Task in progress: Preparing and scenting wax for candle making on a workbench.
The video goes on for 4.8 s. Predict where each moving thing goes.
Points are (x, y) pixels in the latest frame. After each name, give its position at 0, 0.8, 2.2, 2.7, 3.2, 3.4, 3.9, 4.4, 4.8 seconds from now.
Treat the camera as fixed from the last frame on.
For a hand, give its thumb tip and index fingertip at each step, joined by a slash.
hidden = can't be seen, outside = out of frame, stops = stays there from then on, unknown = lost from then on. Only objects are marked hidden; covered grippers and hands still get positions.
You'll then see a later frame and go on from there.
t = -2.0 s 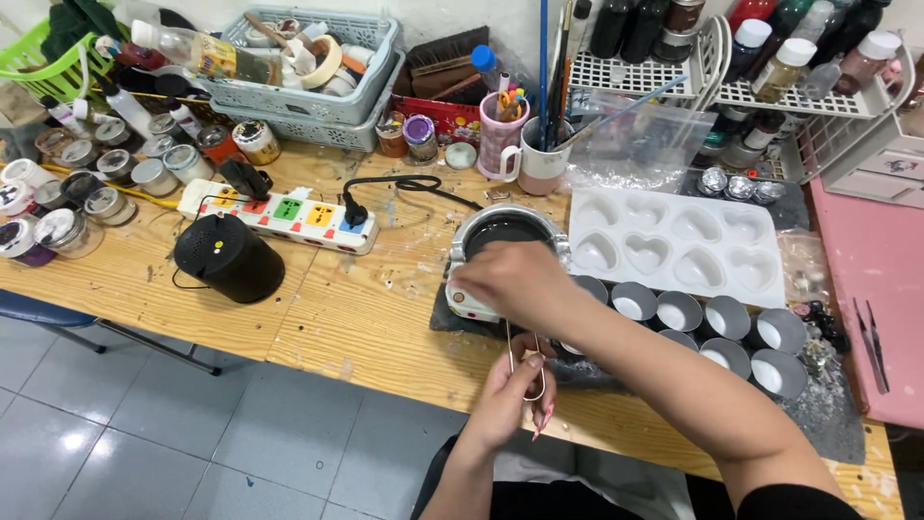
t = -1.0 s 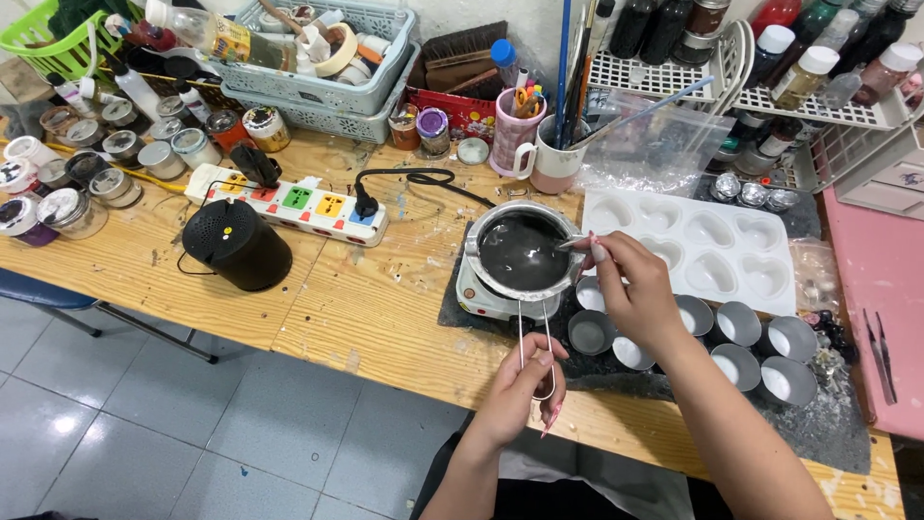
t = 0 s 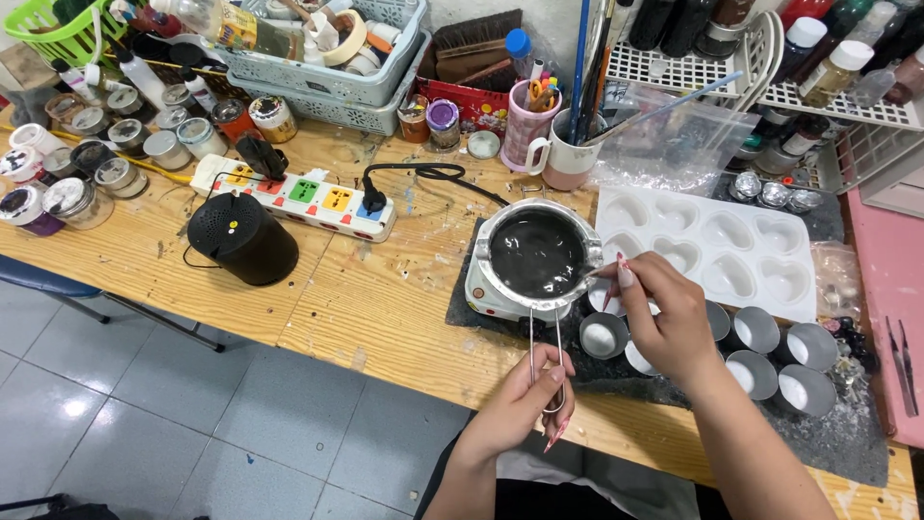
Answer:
metal spoon: (589, 274) (589, 240) (582, 259) (585, 250) (592, 271) (588, 276) (595, 249) (560, 276) (567, 249)
right hand: (617, 276)/(601, 270) (647, 252)/(638, 249) (616, 256)/(600, 252) (668, 245)/(643, 247) (620, 270)/(606, 268) (634, 261)/(613, 270) (672, 255)/(647, 257) (594, 298)/(587, 282) (601, 271)/(591, 257)

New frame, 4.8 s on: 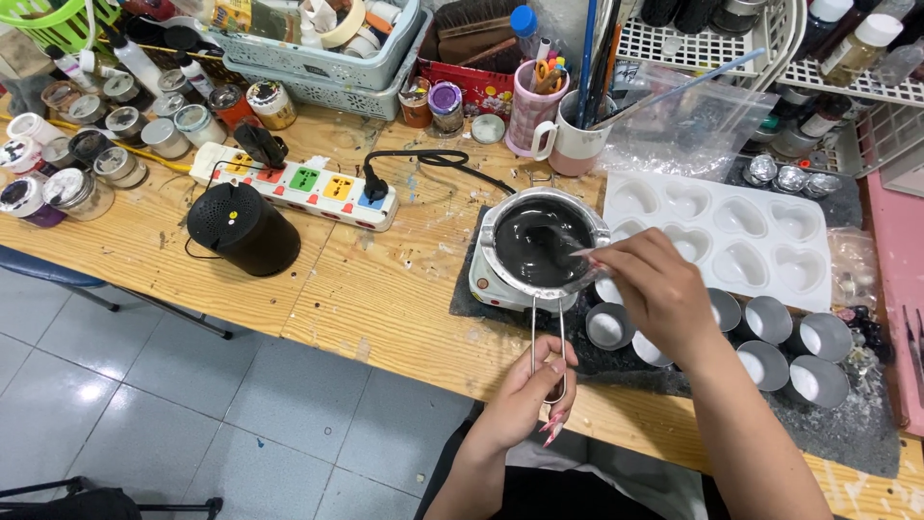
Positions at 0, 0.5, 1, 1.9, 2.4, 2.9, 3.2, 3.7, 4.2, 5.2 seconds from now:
metal spoon: (572, 243) (587, 243) (592, 247) (579, 257) (602, 242) (611, 236) (611, 235) (591, 230) (552, 228) (537, 266)
left hand: (561, 360)/(571, 365) (560, 357)/(571, 360) (556, 356)/(569, 359) (556, 356)/(566, 358) (533, 339)/(556, 347) (526, 324)/(549, 338) (524, 326)/(548, 337) (510, 335)/(521, 353) (519, 359)/(523, 379) (527, 368)/(532, 385)
right hand: (608, 267)/(597, 251) (625, 264)/(615, 249) (630, 266)/(620, 253) (610, 263)/(601, 250) (648, 241)/(638, 236) (663, 231)/(651, 228) (663, 230)/(651, 226) (618, 234)/(618, 226) (562, 211)/(569, 208) (567, 260)/(554, 251)

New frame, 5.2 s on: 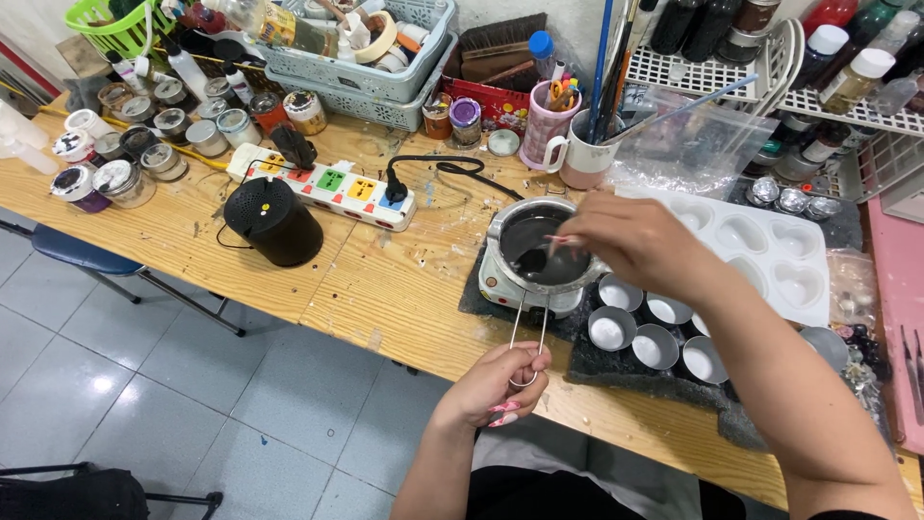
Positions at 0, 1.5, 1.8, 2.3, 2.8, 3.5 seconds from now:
metal spoon: (546, 251) (571, 274) (558, 275) (585, 248) (595, 247) (604, 264)
left hand: (532, 355)/(536, 369) (545, 342)/(552, 374) (555, 339)/(563, 375) (547, 342)/(553, 375) (544, 339)/(557, 357) (555, 319)/(529, 315)
right hand: (573, 246)/(562, 236) (593, 286)/(598, 279) (575, 278)/(579, 282) (625, 234)/(618, 228) (634, 245)/(626, 239) (665, 298)/(665, 272)

